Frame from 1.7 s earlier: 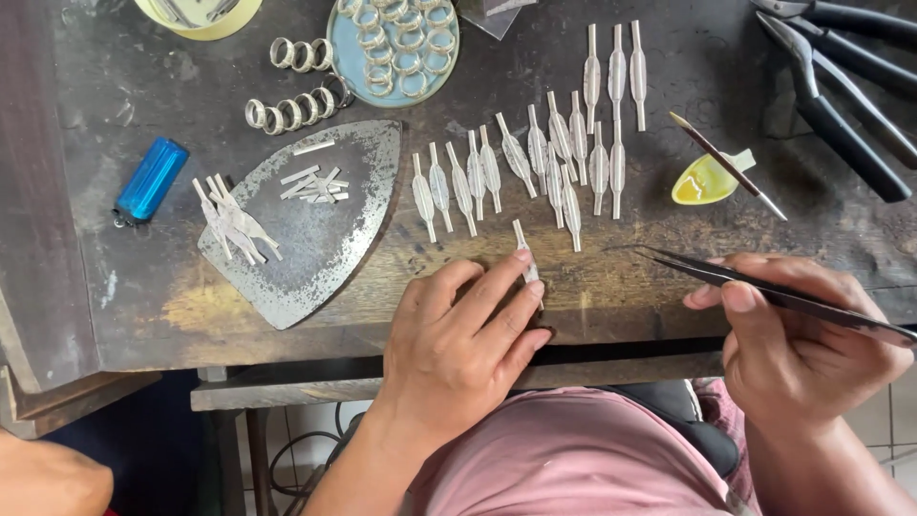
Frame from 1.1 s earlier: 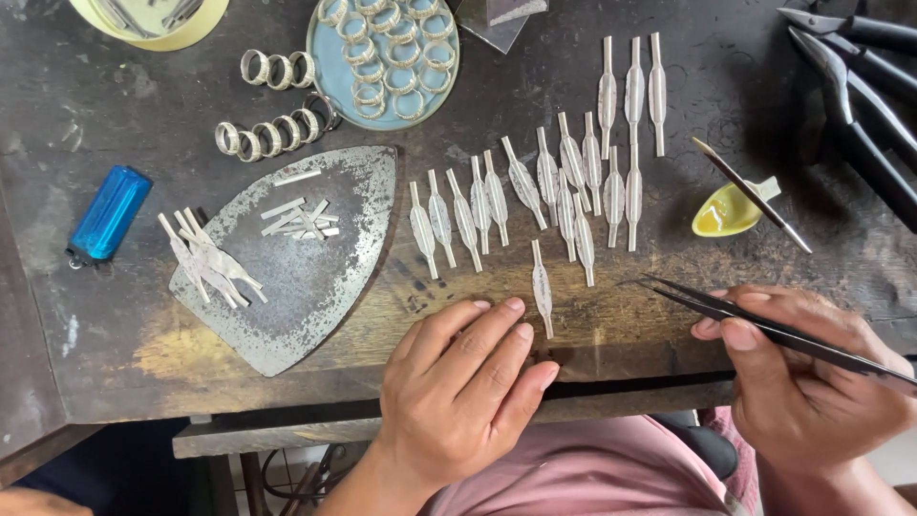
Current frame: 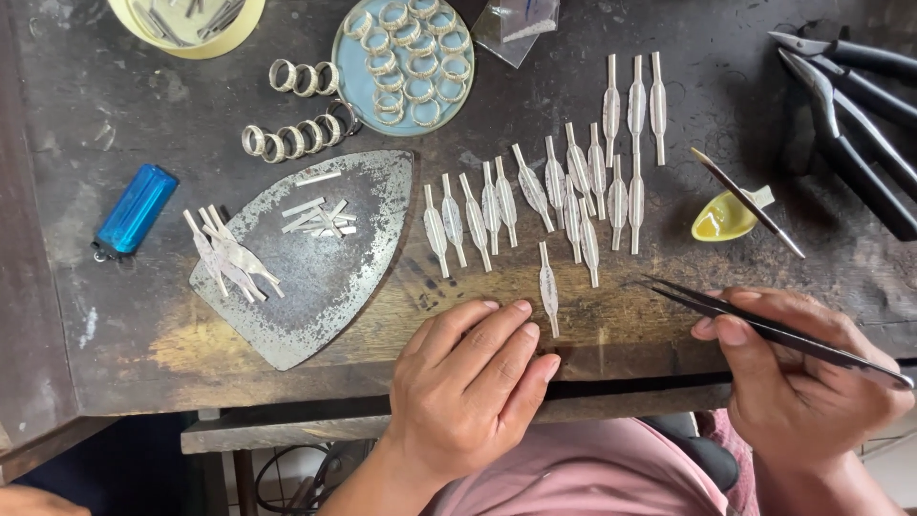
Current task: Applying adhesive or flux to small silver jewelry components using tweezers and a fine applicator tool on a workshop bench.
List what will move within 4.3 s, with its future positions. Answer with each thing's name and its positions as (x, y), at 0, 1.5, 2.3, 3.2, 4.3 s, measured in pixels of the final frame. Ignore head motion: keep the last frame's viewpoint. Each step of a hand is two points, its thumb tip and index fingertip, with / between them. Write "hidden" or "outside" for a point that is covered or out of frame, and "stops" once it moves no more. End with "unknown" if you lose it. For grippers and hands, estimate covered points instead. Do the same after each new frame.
black tweezers: (777, 331) (588, 275) (586, 279) (588, 279) (683, 202)
small flat silver strip: (318, 178) (318, 178) hidden hidden (597, 333)
left hand: (554, 356)/(534, 334) (294, 207)/(299, 174) (324, 218)/(307, 229) (308, 196)/(312, 206) (601, 362)/(605, 351)
right hand: (732, 306)/(745, 301) (530, 251)/(537, 248) (528, 265)/(539, 253) (529, 266)/(541, 250) (614, 188)/(628, 170)

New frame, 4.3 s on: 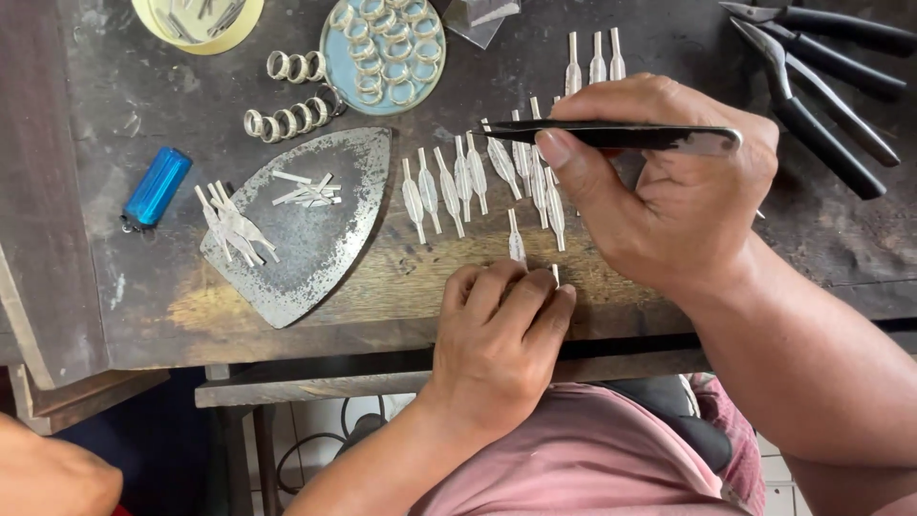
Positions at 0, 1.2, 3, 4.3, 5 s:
black tweezers: (609, 135) (613, 131) (496, 244) hidden hidden
fine applicator brush: (705, 161) (705, 161) (705, 161) (721, 163) (741, 171)
left hand: (559, 301)/(565, 294) (511, 301)/(510, 298) (534, 324)/(545, 325) (534, 330)/(488, 373) (537, 327)/(490, 372)
right hand: (546, 125)/(561, 110) (542, 116)/(561, 107) (529, 288)/(509, 262) (751, 182)/(743, 181) (758, 198)/(751, 146)

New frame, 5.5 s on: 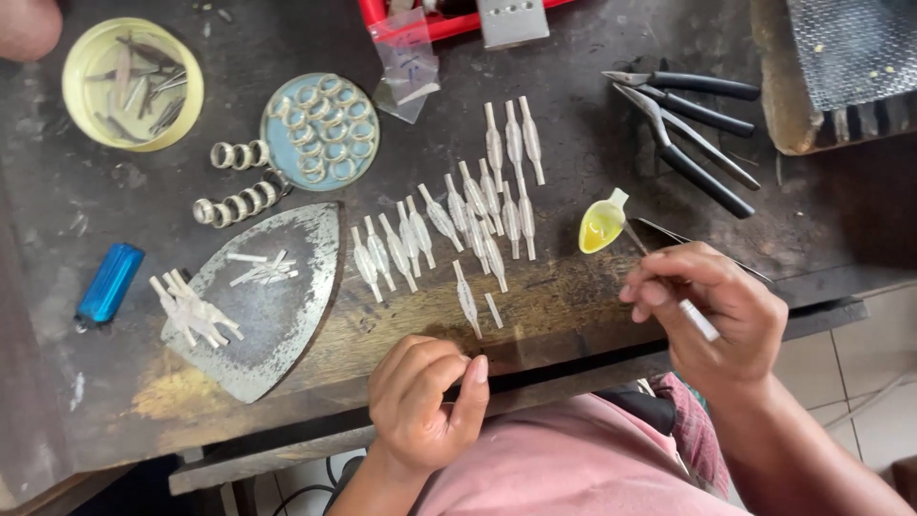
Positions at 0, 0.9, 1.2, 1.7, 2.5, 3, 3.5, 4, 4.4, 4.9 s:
fine applicator brush: (666, 280) (677, 232) (679, 231) (683, 232) (538, 281) (534, 285) (541, 289) (682, 238) stops
left hand: (480, 362)/(466, 372) (485, 357)/(468, 367) (482, 358)/(468, 366) (471, 361)/(463, 362) (483, 352)/(470, 340) (483, 354)/(467, 346) (484, 353)/(470, 343) (499, 355)/(483, 344) stops
right hand: (649, 284)/(650, 266) (677, 226)/(670, 224) (681, 225)/(673, 225) (691, 229)/(685, 228) (530, 290)/(528, 276) (528, 291)/(527, 281) (537, 292)/(536, 285) (688, 230)/(684, 234) (677, 229)/(672, 227) (681, 228)/(677, 229)

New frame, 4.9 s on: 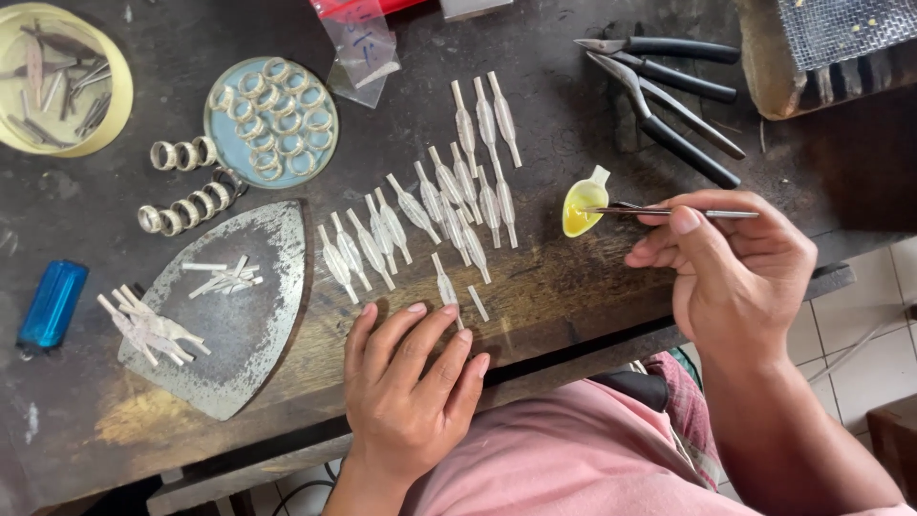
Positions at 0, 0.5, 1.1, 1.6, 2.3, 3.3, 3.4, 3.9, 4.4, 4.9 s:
fine applicator brush: (671, 212) (524, 285) (524, 286) (584, 267) (669, 210) (527, 293) (522, 294) (526, 291) (607, 258) (669, 210)
left hand: (484, 352)/(469, 342) (468, 356)/(454, 348) (468, 354)/(450, 351) (474, 355)/(458, 346) (480, 350)/(466, 343) (471, 356)/(457, 345) (471, 355)/(457, 344) (472, 352)/(455, 338) (474, 351)/(461, 338) (480, 349)/(464, 339)
right hand: (674, 208)/(669, 209) (521, 298)/(519, 280) (522, 293)/(517, 282) (584, 270)/(580, 262) (670, 204)/(666, 205) (525, 307)/(523, 287) (521, 305)/(516, 285) (522, 298)/(520, 286) (605, 259)/(599, 247) (670, 206)/(668, 208)

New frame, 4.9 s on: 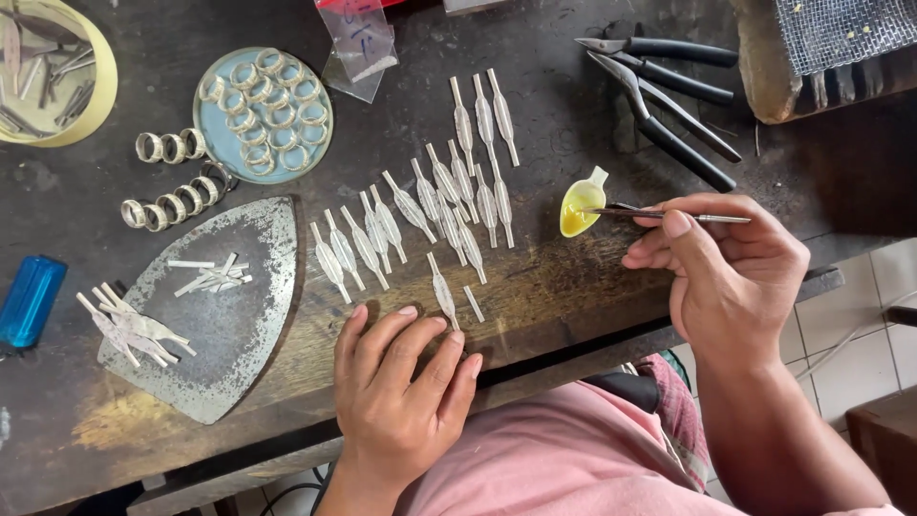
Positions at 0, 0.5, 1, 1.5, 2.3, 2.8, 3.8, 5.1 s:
fine applicator brush: (666, 215) (671, 214) (540, 300) (522, 303) (523, 299) (523, 297) (668, 215) (516, 279)
right hand: (667, 211)/(665, 212) (673, 211)/(668, 213) (538, 314)/(537, 293) (520, 309)/(515, 299) (520, 307)/(517, 295) (519, 304)/(515, 291) (669, 212)/(664, 213) (515, 290)/(513, 272)

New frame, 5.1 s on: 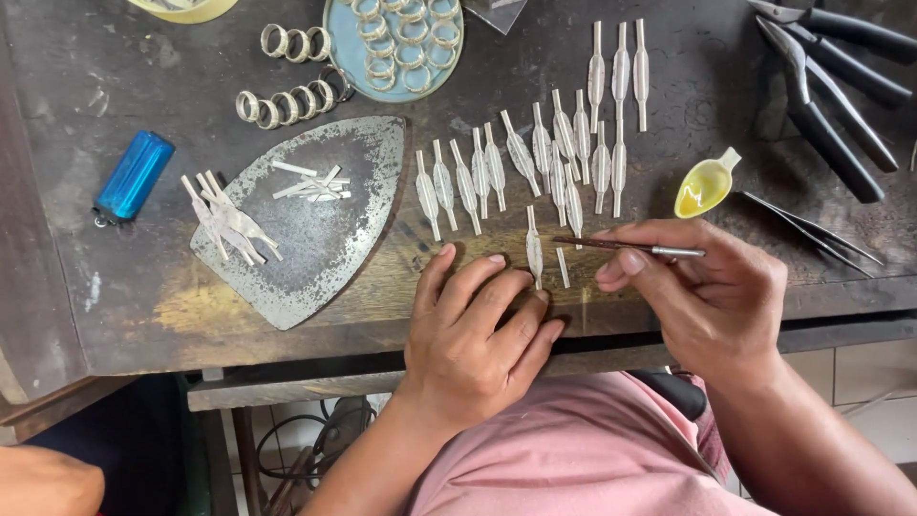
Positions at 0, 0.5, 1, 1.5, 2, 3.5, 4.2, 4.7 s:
fine applicator brush: (625, 247) (626, 254) (818, 209) (803, 207) (743, 243) (679, 249) (805, 203) (755, 247)
right hand: (621, 258)/(622, 239) (624, 260)/(624, 246) (823, 203)/(814, 207) (808, 201)/(798, 202) (747, 241)/(743, 233) (684, 252)/(679, 236) (812, 197)/(798, 199) (756, 252)/(753, 238)

